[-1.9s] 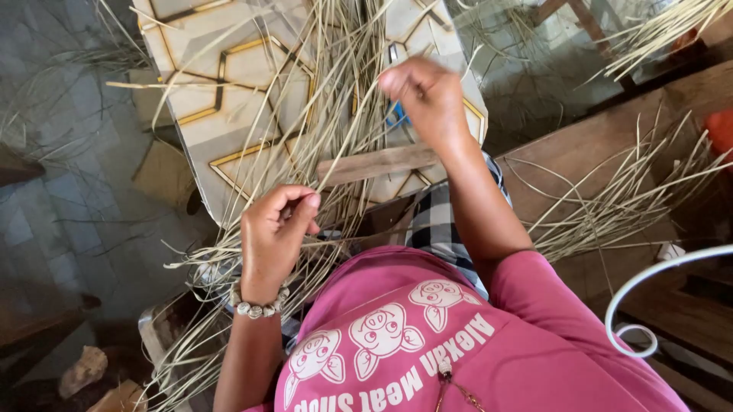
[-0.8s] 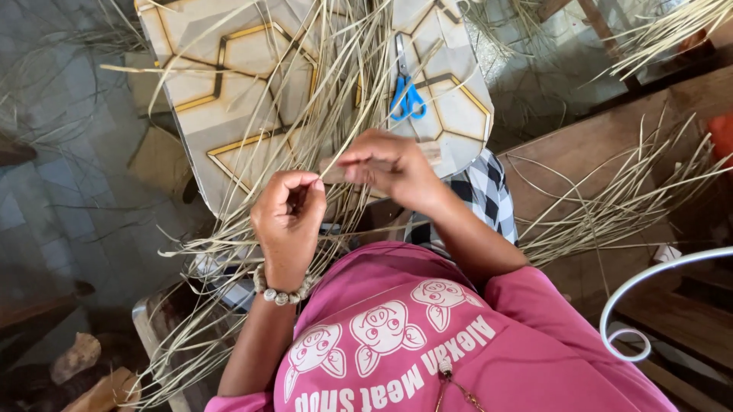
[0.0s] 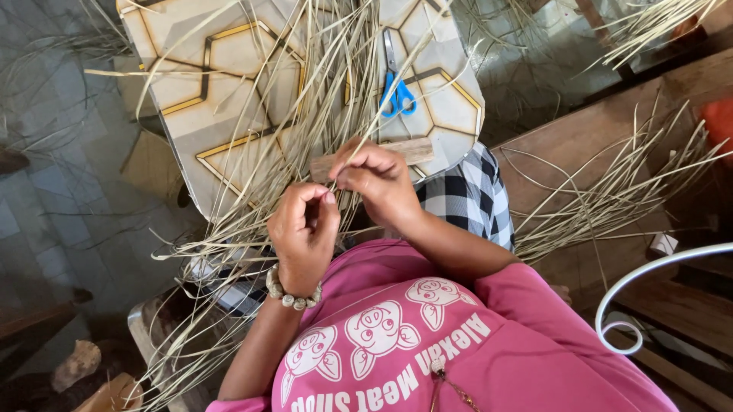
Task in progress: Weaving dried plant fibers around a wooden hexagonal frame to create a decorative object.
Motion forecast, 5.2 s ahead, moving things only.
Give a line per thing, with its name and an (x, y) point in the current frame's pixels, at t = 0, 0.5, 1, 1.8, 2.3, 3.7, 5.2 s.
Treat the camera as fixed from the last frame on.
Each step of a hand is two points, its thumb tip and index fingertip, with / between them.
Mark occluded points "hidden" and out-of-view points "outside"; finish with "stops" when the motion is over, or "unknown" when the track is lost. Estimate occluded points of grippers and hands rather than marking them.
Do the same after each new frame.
flat wooden scraper stick: (384, 156) (384, 156) (384, 156) (384, 156) (384, 156) (362, 118) (293, 74)
single dried fiber strip: (362, 137) (352, 138) (353, 138) (356, 136) (329, 135) (337, 156) (294, 157)
left hand: (325, 192)/(325, 194) (317, 189)/(319, 188) (329, 194)/(332, 194) (333, 196)/(336, 198) (321, 171)/(326, 171) (319, 186)/(320, 182) (285, 223)/(285, 223)
right hand: (333, 176)/(334, 179) (327, 183)/(326, 178) (332, 174)/(335, 181) (338, 176)/(345, 175) (323, 191)/(330, 192) (344, 132)/(350, 118) (284, 81)/(279, 26)

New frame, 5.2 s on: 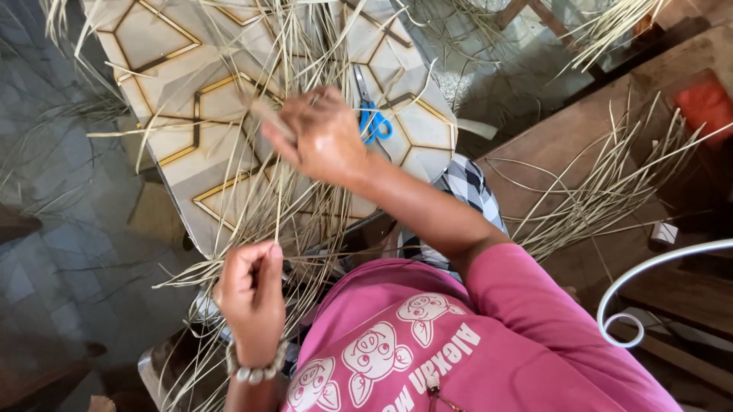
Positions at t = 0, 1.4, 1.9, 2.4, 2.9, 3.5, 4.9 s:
flat wooden scraper stick: (270, 117) (382, 187) (380, 169) (522, 70) (368, 168) (459, 46) (329, 159)
single dried fiber strip: (278, 189) (314, 177) (318, 175) (361, 137) (300, 193) (200, 159) (267, 214)
left hand: (276, 251)/(277, 250) (287, 201)/(292, 194) (293, 203)/(299, 203) (246, 210)/(253, 212) (267, 216)/(274, 212) (167, 249)/(175, 246) (255, 244)/(243, 233)
right hand: (262, 123)/(251, 78) (330, 157)/(317, 145) (320, 168)/(330, 178) (456, 64)/(469, 51) (332, 184)/(316, 189) (416, 57)/(407, 56) (301, 202)/(302, 158)

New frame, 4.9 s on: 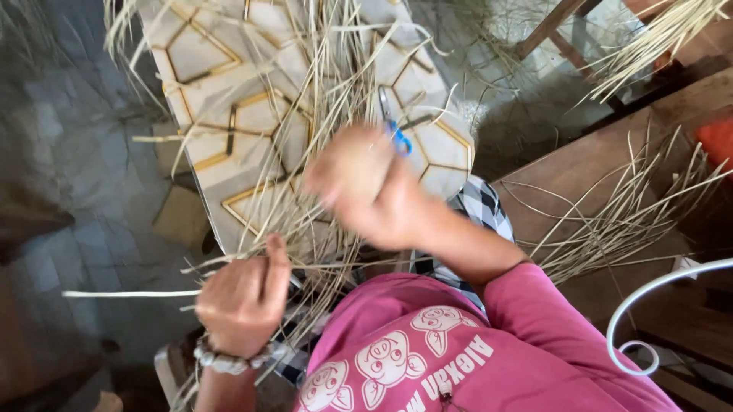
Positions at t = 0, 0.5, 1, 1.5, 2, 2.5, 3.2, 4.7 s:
flat wooden scraper stick: (364, 166) (379, 109) (296, 224) (440, 30) (280, 185) (367, 63) (273, 173) (277, 267)
single dried fiber strip: (300, 215) (311, 156) (280, 220) (237, 209) (270, 230) (224, 219) (299, 220) (281, 264)
left hand: (283, 244)/(273, 233) (249, 241)/(255, 245) (288, 230)/(286, 225) (111, 320)/(115, 314) (283, 241)/(278, 238) (69, 373)/(37, 374) (295, 268)/(307, 264) (296, 273)/(295, 271)
right hand: (334, 204)/(341, 163) (353, 117)/(366, 112) (278, 221)/(283, 209) (419, 38)/(421, 49) (281, 218)/(298, 225) (360, 81)/(375, 105) (277, 176)/(261, 148) (275, 264)/(274, 261)

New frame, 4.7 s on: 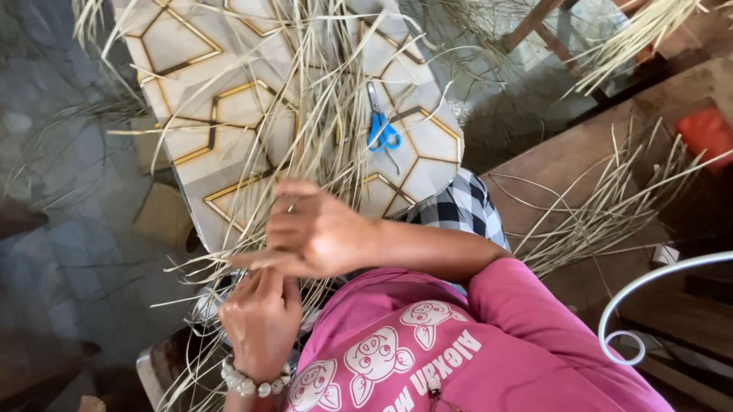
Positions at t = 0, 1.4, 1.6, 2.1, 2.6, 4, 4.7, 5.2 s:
flat wooden scraper stick: (266, 260) (333, 60) (371, 119) (333, 219) (337, 190) (362, 200) (348, 209) (357, 212)
single dried fiber strip: (269, 257) (306, 151) (315, 190) (304, 195) (309, 199) (452, 135) (425, 156) (379, 137)
left hand: (285, 267)/(285, 265) (296, 226)/(309, 220) (288, 212)/(297, 209) (294, 210)/(303, 212) (298, 233)/(308, 238) (310, 208)/(321, 201) (305, 206)/(308, 199) (307, 215)/(315, 208)
right hand: (263, 257)/(262, 253) (318, 95)/(325, 95) (323, 124)/(319, 133) (321, 219)/(285, 197) (331, 204)/(303, 174) (354, 205)/(322, 180) (348, 218)/(318, 191) (352, 211)/(319, 184)

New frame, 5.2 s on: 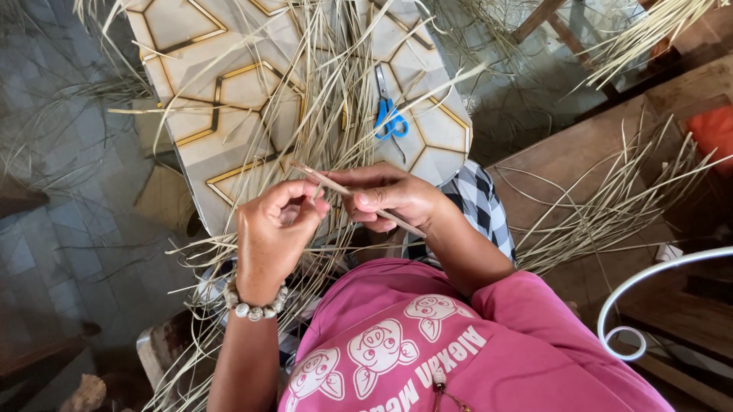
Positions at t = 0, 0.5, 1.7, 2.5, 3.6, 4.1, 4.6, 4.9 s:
flat wooden scraper stick: (360, 200) (359, 201) (359, 210) (353, 214) (369, 150) (350, 224) (352, 211) (372, 163)
single dried fiber strip: (384, 124) (405, 109) (321, 154) (312, 168) (326, 133) (300, 189) (306, 200) (444, 129)
left hand: (308, 203)/(317, 196) (309, 207)/(321, 198) (286, 204)/(294, 198) (306, 212)/(309, 211) (293, 243)/(303, 253) (292, 218)/(300, 221) (297, 233)/(304, 227) (279, 254)/(284, 253)
right hand: (355, 199)/(321, 171) (356, 204)/(322, 174) (363, 219)/(312, 180) (354, 231)/(303, 190) (362, 159)/(328, 124) (346, 234)/(297, 207) (343, 215)/(301, 177) (363, 167)/(338, 127)

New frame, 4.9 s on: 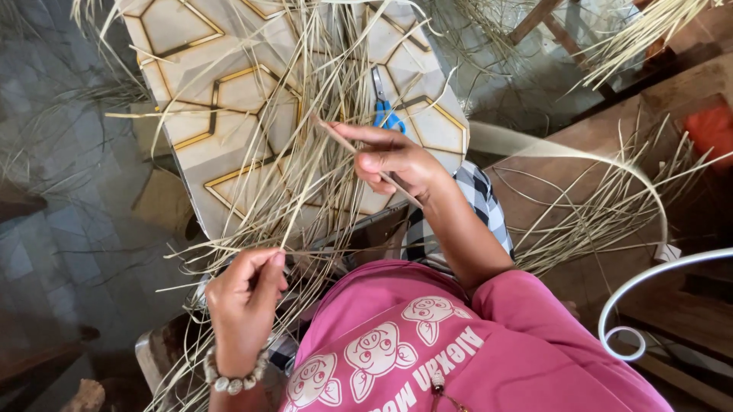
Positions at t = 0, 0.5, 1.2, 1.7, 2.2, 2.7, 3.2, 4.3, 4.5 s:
flat wooden scraper stick: (370, 164) (364, 194) (403, 148) (394, 163) (366, 204) (393, 143) (360, 190) (363, 173) (357, 201)
single dried fiber strip: (441, 129) (479, 176) (364, 123) (397, 116) (347, 136) (382, 90) (323, 163) (306, 177) (296, 193)
left hand: (278, 255)/(283, 254) (309, 186)/(313, 172) (270, 207)/(275, 192) (320, 192)/(321, 185) (317, 192)/(317, 188) (301, 208)/(307, 207) (299, 211)/(306, 210) (273, 216)/(279, 230) (269, 213)/(277, 227)
right hand: (361, 168)/(335, 128) (357, 195)/(321, 163) (400, 166)/(357, 127) (408, 167)/(360, 133) (365, 201)/(322, 171) (384, 148)/(347, 117) (351, 190)/(318, 161) (346, 166)/(321, 141) (333, 188)/(300, 171)

